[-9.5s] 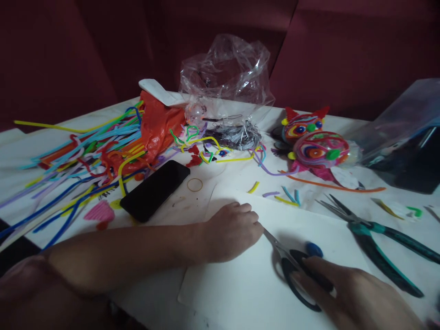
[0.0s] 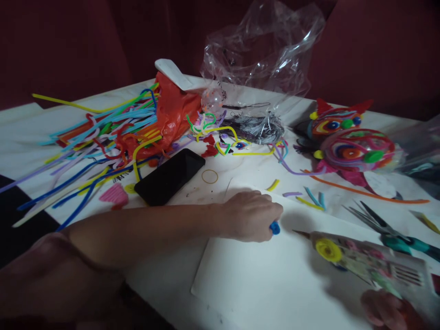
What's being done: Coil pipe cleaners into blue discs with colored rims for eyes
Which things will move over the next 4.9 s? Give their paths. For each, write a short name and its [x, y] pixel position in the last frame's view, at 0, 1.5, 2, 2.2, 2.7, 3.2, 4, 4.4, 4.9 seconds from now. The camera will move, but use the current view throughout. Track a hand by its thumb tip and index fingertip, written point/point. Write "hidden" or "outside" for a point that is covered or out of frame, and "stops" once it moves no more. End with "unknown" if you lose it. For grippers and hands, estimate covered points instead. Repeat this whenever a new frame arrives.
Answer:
left hand: [268, 227]/[272, 224] [267, 227]/[270, 226] [267, 227]/[270, 226] [267, 227]/[271, 226] [267, 226]/[270, 225] [268, 225]/[268, 223] [269, 229]/[262, 230] stops

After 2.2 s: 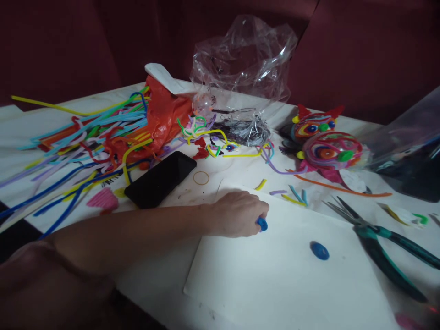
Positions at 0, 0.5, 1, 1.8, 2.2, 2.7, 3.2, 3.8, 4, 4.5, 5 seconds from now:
left hand: [256, 224]/[259, 223] [256, 223]/[259, 222] [257, 223]/[257, 221] [257, 227]/[252, 228] [255, 226]/[250, 229] [256, 225]/[252, 228] [251, 220]/[254, 221] [255, 219]/[255, 223] [256, 225]/[250, 231] [254, 243]/[247, 248] [253, 243]/[247, 246]

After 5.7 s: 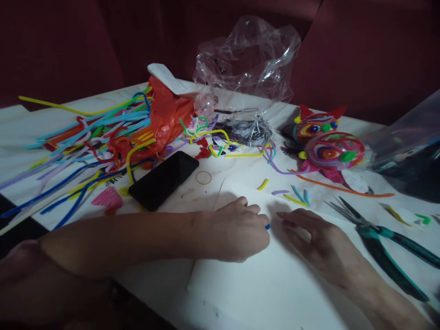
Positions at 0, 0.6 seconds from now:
left hand: [251, 243]/[249, 243] [262, 224]/[260, 222]
right hand: [286, 225]/[276, 220] [296, 226]/[285, 220]

